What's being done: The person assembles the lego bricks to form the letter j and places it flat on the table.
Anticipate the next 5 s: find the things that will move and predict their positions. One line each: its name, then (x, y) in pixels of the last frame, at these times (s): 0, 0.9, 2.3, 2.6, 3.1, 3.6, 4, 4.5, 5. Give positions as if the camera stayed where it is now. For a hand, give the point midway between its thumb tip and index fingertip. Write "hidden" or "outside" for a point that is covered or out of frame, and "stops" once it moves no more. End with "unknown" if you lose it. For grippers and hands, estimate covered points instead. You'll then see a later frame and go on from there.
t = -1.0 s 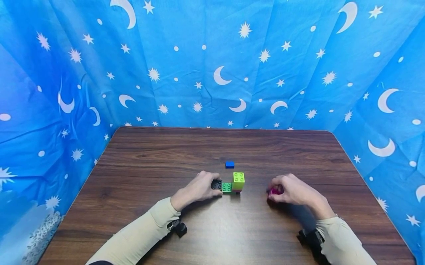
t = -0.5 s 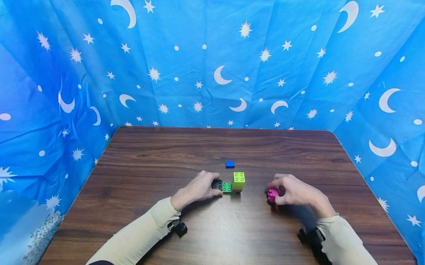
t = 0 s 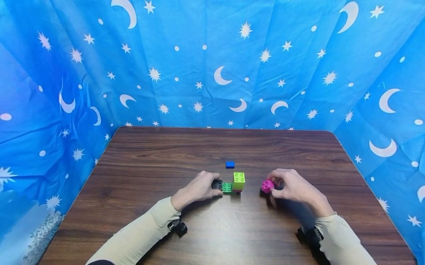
pink square lego brick: (267, 186) (259, 171) (242, 172) (241, 173) (240, 174) (240, 174) (240, 174) (239, 174) (239, 169)
right hand: (271, 186) (266, 173) (249, 174) (247, 175) (247, 176) (247, 178) (246, 178) (244, 176) (242, 172)

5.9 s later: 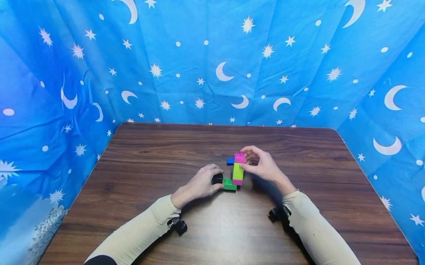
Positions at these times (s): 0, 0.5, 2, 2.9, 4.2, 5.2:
pink square lego brick: (240, 158) (239, 158) (236, 168) (235, 172) stops
lime, green, pink and black lego assembly: (233, 180) (233, 182) (232, 191) (233, 195) stops
left hand: (227, 179) (226, 180) (225, 193) (226, 199) stops
right hand: (243, 159) (243, 160) (240, 169) (239, 173) (238, 176) (239, 160)

